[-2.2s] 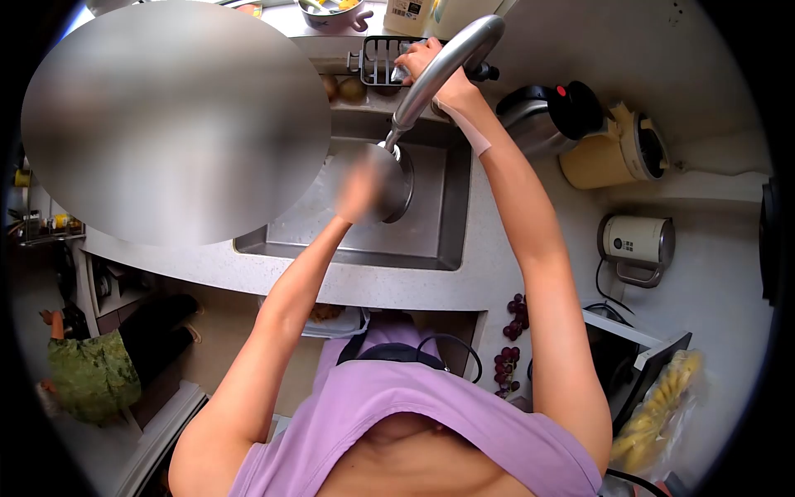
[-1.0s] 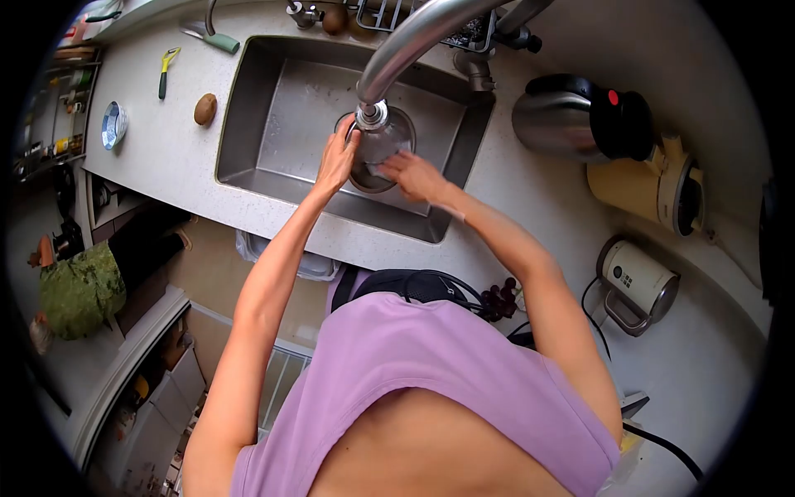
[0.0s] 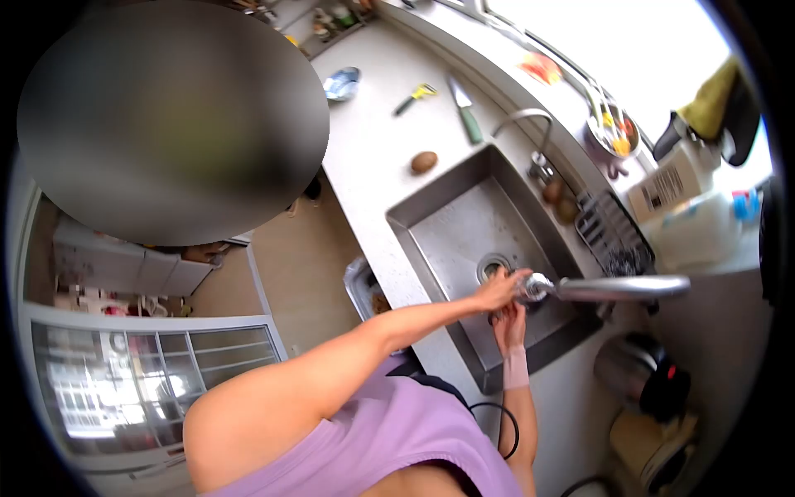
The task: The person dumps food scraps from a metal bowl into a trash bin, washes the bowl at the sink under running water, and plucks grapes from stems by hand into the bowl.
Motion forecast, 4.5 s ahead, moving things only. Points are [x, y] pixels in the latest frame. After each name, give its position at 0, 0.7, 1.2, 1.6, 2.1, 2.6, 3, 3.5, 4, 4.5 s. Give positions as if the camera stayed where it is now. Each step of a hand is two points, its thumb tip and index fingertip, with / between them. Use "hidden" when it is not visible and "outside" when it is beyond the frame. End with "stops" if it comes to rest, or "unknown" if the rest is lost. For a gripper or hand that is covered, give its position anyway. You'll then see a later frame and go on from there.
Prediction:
stainless steel bowl: [519, 293] [515, 291] [520, 291] [512, 290] [518, 286] [519, 279] [517, 290] [519, 287] [527, 275] [522, 281]
left hand: [521, 291]/[528, 270] [521, 289]/[526, 270] [531, 282]/[535, 263] [523, 271]/[523, 256] [509, 282]/[503, 257] [521, 284]/[506, 252] [526, 273]/[513, 259] [532, 272]/[521, 253] [529, 268]/[520, 249] [525, 266]/[516, 257]
right hand: [512, 301]/[500, 295] [497, 301]/[494, 293] [498, 322]/[507, 301] [496, 317]/[496, 302] [488, 309]/[492, 296] [502, 292]/[506, 285] [492, 318]/[499, 310] [500, 309]/[510, 301] [508, 302]/[510, 289] [502, 309]/[505, 297]

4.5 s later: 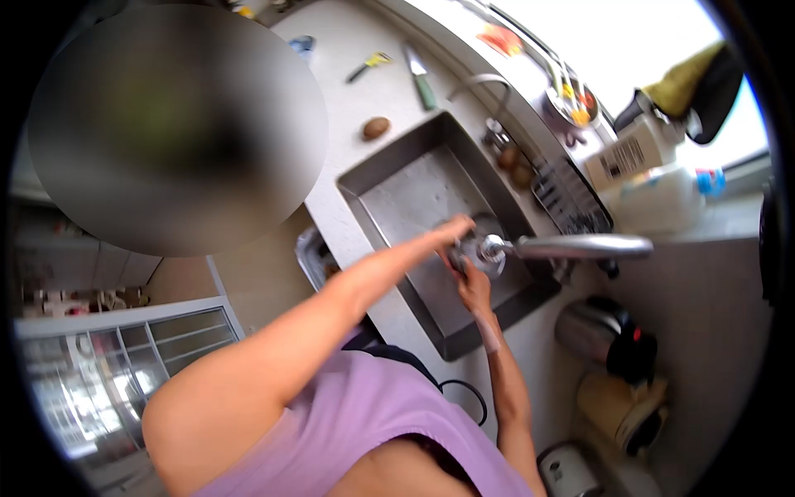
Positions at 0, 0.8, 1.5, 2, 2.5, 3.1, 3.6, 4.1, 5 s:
stainless steel bowl: [477, 245] [480, 253] [461, 258] [455, 253] [461, 255] [460, 262] [465, 252] [457, 239] [478, 257]
gray dishcloth: [462, 258] [488, 271] [488, 268] [473, 246] hidden hidden hidden hidden [506, 243]
left hand: [479, 230]/[469, 221] [487, 257]/[497, 239] [478, 223]/[473, 231] [467, 233]/[461, 248] [457, 228]/[459, 245] [465, 233]/[471, 245] [440, 228]/[453, 232] [429, 232]/[448, 236] [475, 245]/[468, 250]
right hand: [458, 273]/[460, 261] [491, 253]/[486, 246] [481, 260]/[474, 255] [465, 254]/[472, 246] [469, 247]/[475, 237] [472, 242]/[480, 231] [455, 247]/[473, 230] [471, 252]/[494, 248] [511, 243]/[497, 237]

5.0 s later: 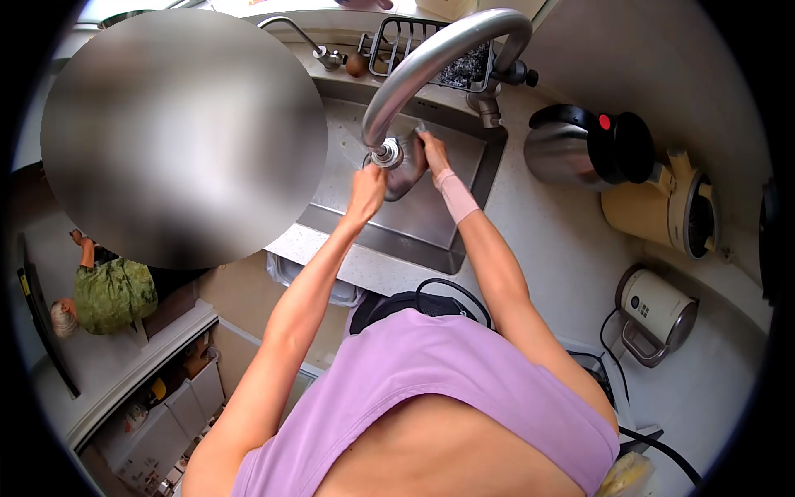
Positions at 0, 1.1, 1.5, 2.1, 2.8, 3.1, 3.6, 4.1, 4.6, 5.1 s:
stainless steel bowl: [396, 166] [404, 170] [405, 178] [410, 174] [400, 190] [411, 172] [424, 166] [409, 179] [395, 188] [417, 170]
gray dishcloth: [421, 132] [443, 140] [415, 175] [406, 197] [405, 164] [417, 180] [404, 151] hidden hidden hidden
left hand: [382, 160]/[383, 168] [391, 165]/[387, 163] [402, 169]/[400, 163] [387, 163]/[380, 149] [395, 158]/[389, 151] [401, 149]/[398, 141] [394, 158]/[397, 161] [385, 159]/[383, 151] [388, 150]/[383, 147] [405, 155]/[402, 145]
right hand: [423, 128]/[411, 133] [433, 153]/[435, 138] [405, 188]/[411, 181] [407, 210]/[403, 200] [425, 192]/[401, 185] [436, 175]/[419, 162] [396, 165]/[380, 164] [380, 198]/[373, 179] [417, 163]/[406, 153] [401, 155]/[392, 147]

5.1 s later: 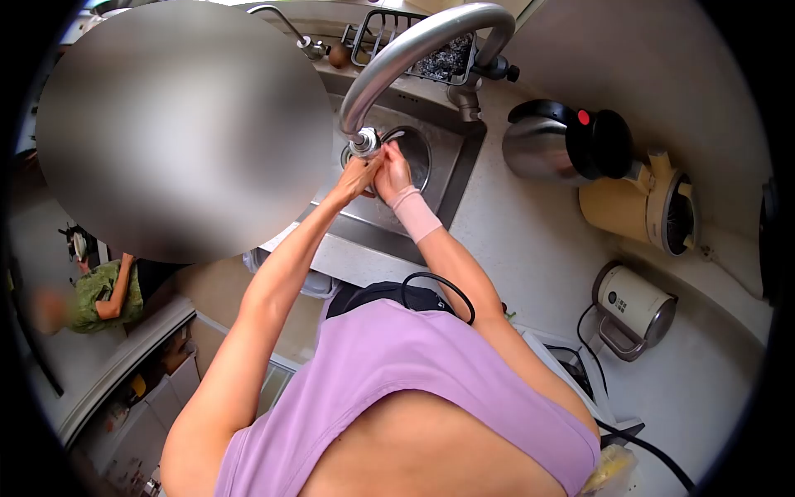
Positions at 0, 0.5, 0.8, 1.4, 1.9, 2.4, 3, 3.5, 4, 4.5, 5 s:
stainless steel bowl: [395, 162] [395, 169] [378, 166] [320, 180] [280, 190] [261, 180] [201, 176] [192, 152] [278, 167] [236, 140] [285, 180]
gray dishcloth: hidden [431, 157] [437, 129] [427, 164] [411, 182] hidden hidden [392, 181] [408, 163] hidden hidden
left hand: [384, 146]/[381, 136] [384, 174]/[372, 164] [352, 187]/[354, 157] [309, 192]/[334, 181] [298, 195]/[318, 188] [260, 176]/[275, 150] [209, 211]/[208, 185] [200, 195]/[199, 176] [253, 174]/[240, 140] [236, 169]/[212, 138] [252, 159]/[261, 139]
right hand: [380, 146]/[371, 138] [431, 167]/[430, 156] [454, 124]/[491, 115] [426, 162]/[419, 149] [411, 161]/[403, 164] [413, 168]/[407, 181] [424, 169]/[414, 189] [391, 169]/[377, 164] [409, 168]/[402, 152] [423, 155]/[424, 135] [356, 200]/[363, 185]

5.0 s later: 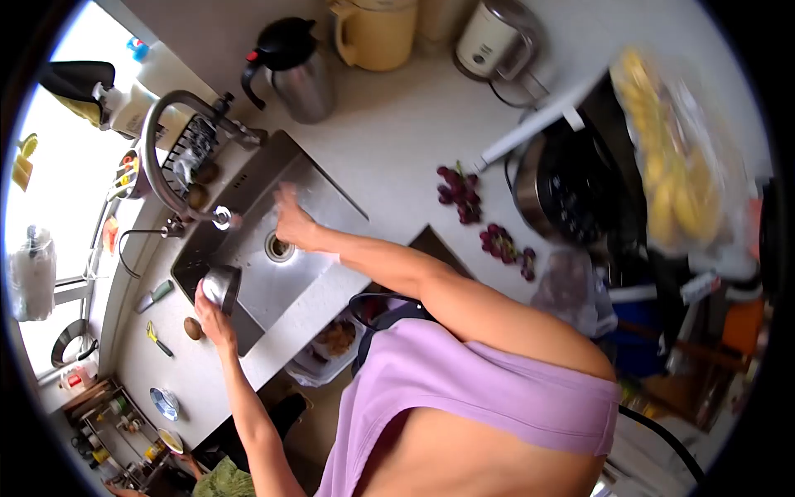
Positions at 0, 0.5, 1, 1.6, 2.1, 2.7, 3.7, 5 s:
stainless steel bowl: [221, 290] [318, 268] [382, 166] [388, 174] stops
bunch of red grapes: [460, 193] [460, 193] [460, 193] [463, 199] [474, 165] [391, 154] [377, 145] [333, 236]
single red grape: hidden hidden hidden hidden [462, 133] [386, 128] [367, 121] [319, 223]
left hand: [207, 310]/[194, 291] [306, 290]/[296, 276] [365, 187]/[350, 187] [363, 194]/[343, 188] [464, 172]/[459, 160] [392, 161]/[381, 154] [374, 151]/[366, 146] [356, 254]/[331, 256]
right hand: [263, 248]/[261, 240] [505, 271]/[504, 263] [475, 178]/[475, 177] [467, 178]/[470, 174] [473, 146]/[481, 143] [403, 146]/[411, 142] [415, 91]/[417, 84] [408, 175]/[404, 169]

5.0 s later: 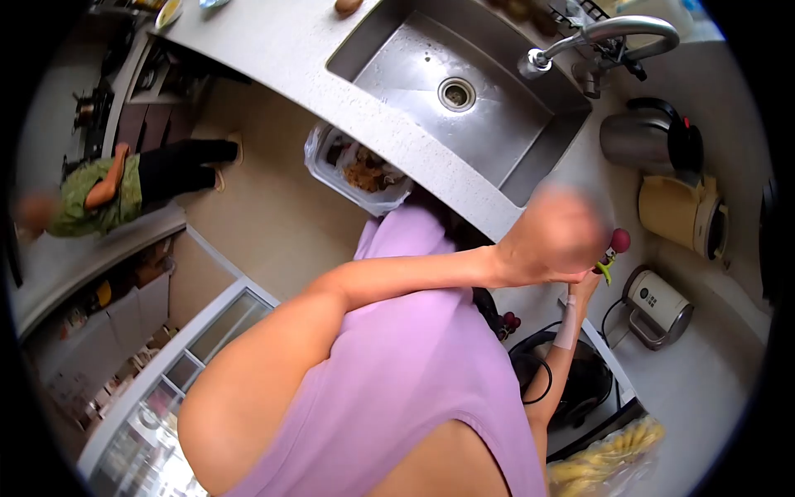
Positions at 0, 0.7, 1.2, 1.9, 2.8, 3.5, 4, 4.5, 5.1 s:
bunch of red grapes: [609, 255] [283, 140] [263, 108] [419, 78] [438, 58] [566, 109] [619, 230] [613, 262] [622, 257]
single red grape: hidden hidden hidden hidden hidden [580, 220] [611, 255] hidden hidden
single red grape: [619, 240] [274, 112] [254, 82] [421, 33] [441, 9] [600, 93] [649, 236] [642, 270] [582, 229]
left hand: [583, 269]/[586, 248] [277, 162]/[264, 152] [250, 126]/[240, 115] [409, 82]/[401, 69] [437, 58]/[428, 47] [568, 106]/[565, 94] [630, 226]/[632, 216] [638, 254]/[633, 244] [653, 250]/[641, 240]
right hand: [579, 256]/[582, 250] [369, 172]/[379, 170] [364, 161]/[373, 167] [592, 92]/[605, 85] [583, 86]/[598, 91] [573, 221]/[583, 215] [632, 252]/[638, 242] [643, 266]/[640, 260] [590, 236]/[586, 238]

